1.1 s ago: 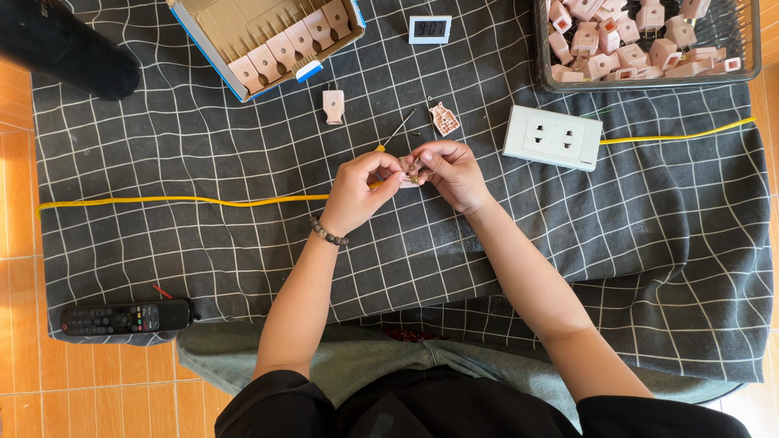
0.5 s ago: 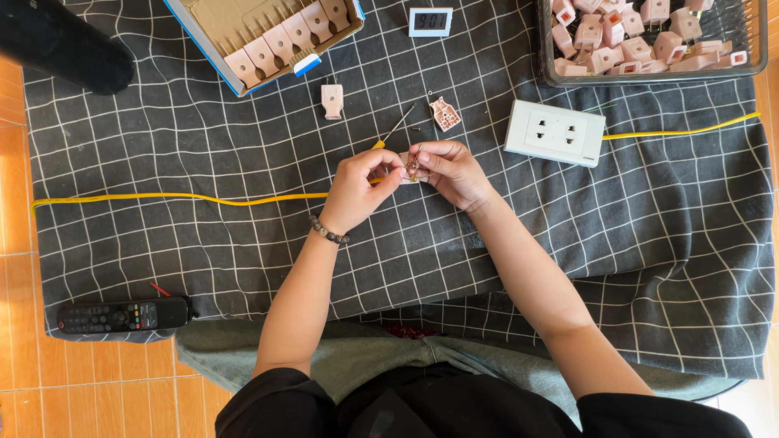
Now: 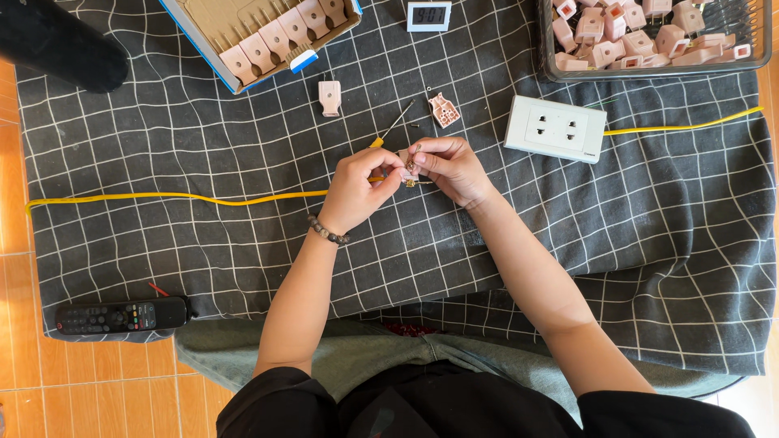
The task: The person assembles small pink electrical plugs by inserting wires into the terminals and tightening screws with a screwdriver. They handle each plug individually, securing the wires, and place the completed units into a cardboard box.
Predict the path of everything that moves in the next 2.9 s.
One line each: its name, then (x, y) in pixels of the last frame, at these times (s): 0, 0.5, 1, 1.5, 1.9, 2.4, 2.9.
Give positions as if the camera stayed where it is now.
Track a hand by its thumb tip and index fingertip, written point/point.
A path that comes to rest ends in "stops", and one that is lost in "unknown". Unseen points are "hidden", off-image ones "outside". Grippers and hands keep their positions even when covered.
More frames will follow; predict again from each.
left hand: (404, 170)/(403, 168) (404, 171)/(402, 173) (406, 172)/(406, 173) (378, 150)/(386, 142) (386, 162)/(387, 150) (395, 167)/(411, 159) (400, 186)/(406, 185)
right hand: (414, 155)/(409, 146) (414, 151)/(411, 143) (413, 150)/(413, 144) (413, 139)/(412, 134) (406, 156)/(403, 149) (403, 173)/(401, 160) (401, 190)/(405, 177)

